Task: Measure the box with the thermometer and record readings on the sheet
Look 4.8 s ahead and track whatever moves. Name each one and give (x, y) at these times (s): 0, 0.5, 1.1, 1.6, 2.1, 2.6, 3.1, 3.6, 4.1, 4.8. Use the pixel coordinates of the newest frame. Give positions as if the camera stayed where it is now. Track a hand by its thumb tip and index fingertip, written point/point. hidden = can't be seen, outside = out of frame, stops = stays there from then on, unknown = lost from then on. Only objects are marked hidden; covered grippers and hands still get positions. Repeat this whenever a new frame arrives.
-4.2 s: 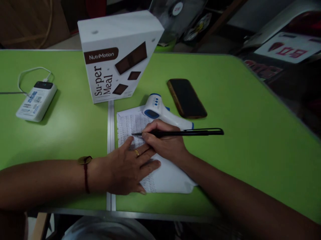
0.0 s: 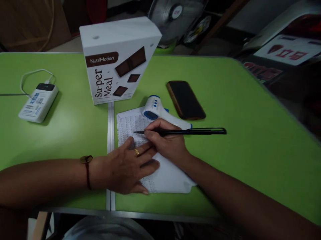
black pen: (180, 132) (184, 137) (196, 140) (197, 135) (189, 135) (180, 137) (181, 133) (182, 139) (185, 133) (185, 130)
left hand: (149, 194)/(156, 164) (150, 198)/(163, 165) (150, 198)/(162, 166) (157, 213)/(171, 187) (160, 224)/(179, 200) (171, 214)/(190, 215) (166, 205)/(181, 206) (164, 200)/(180, 202) (163, 200)/(180, 202) (159, 199)/(171, 198)
right hand: (146, 131)/(147, 134) (148, 123)/(145, 130) (167, 121)/(152, 129) (169, 117)/(156, 132) (163, 119)/(150, 131) (150, 122)/(147, 129) (145, 126)/(144, 127) (148, 130)/(146, 128) (147, 130)/(145, 128) (148, 126)/(149, 127)

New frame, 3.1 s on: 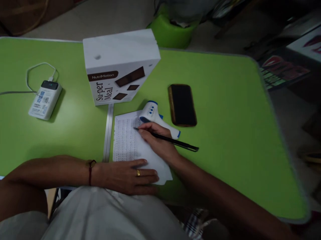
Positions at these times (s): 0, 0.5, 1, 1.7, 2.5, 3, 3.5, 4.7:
left hand: (143, 190)/(154, 190) (142, 186)/(154, 188) (142, 186)/(154, 188) (140, 185)/(149, 184) (137, 187)/(153, 185) (142, 168)/(141, 176) (143, 176)/(134, 181) (139, 166)/(131, 173)
right hand: (139, 129)/(139, 130) (141, 134)/(140, 131) (140, 133)/(139, 132) (141, 130)/(142, 131) (140, 133)/(137, 132) (143, 130)/(137, 132) (140, 134)/(140, 132) (142, 133)/(143, 136)

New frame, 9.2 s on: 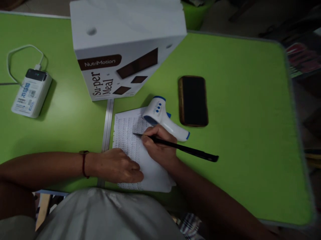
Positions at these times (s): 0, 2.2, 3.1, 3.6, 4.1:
black pen: (176, 146) (151, 174) stops
white and blue infrared thermometer: (162, 117) (159, 114) (150, 140) stops
white NutriMotion Super Meal box: (124, 47) (121, 63) (137, 89) stops
left hand: (134, 172)/(126, 177) (107, 97)/(90, 69) (121, 112)/(109, 93) stops
right hand: (143, 136)/(147, 140) (156, 123)/(163, 109) (139, 151)/(134, 147) stops

